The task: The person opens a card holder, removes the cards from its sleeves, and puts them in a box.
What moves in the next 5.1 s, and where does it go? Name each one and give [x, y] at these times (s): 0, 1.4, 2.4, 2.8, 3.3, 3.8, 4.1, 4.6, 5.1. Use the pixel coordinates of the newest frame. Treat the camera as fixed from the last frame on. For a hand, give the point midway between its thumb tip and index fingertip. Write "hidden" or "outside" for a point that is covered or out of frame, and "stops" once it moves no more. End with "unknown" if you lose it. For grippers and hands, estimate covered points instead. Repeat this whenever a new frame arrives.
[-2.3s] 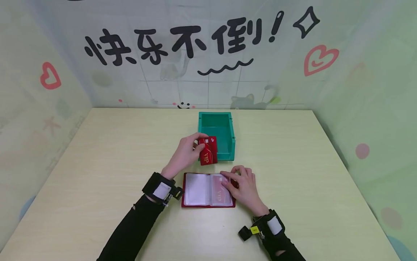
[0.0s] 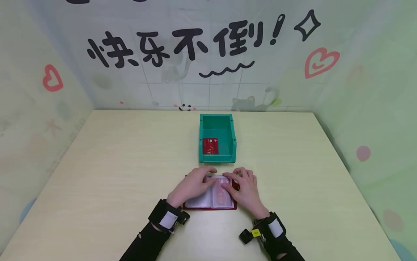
left hand: [214, 175] [209, 180] [210, 179] [210, 182] [210, 182] [209, 182] [208, 182] [211, 184] [210, 185]

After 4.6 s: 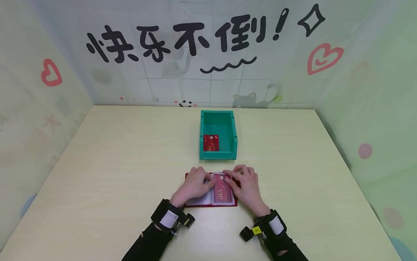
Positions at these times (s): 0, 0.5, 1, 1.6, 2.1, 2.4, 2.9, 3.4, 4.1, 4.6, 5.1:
red VIP card: [222, 188] [222, 189] [221, 189] [218, 188] [208, 187] [202, 181] [209, 153] [215, 139] [218, 141] [218, 144] [214, 144]
left hand: [211, 181] [211, 183] [210, 181] [207, 183] [201, 179] [199, 167] [205, 144] [211, 130] [213, 134] [212, 139] [217, 158]

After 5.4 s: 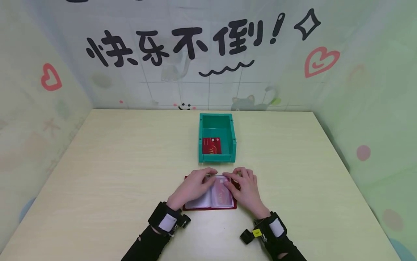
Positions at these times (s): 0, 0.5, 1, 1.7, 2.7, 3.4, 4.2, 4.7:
red VIP card: [222, 192] [222, 192] [222, 192] [222, 192] [220, 191] [213, 191] [206, 170] hidden
left hand: [214, 175] [209, 168] [204, 180] [209, 178] [208, 181] [204, 183] [201, 158] unknown

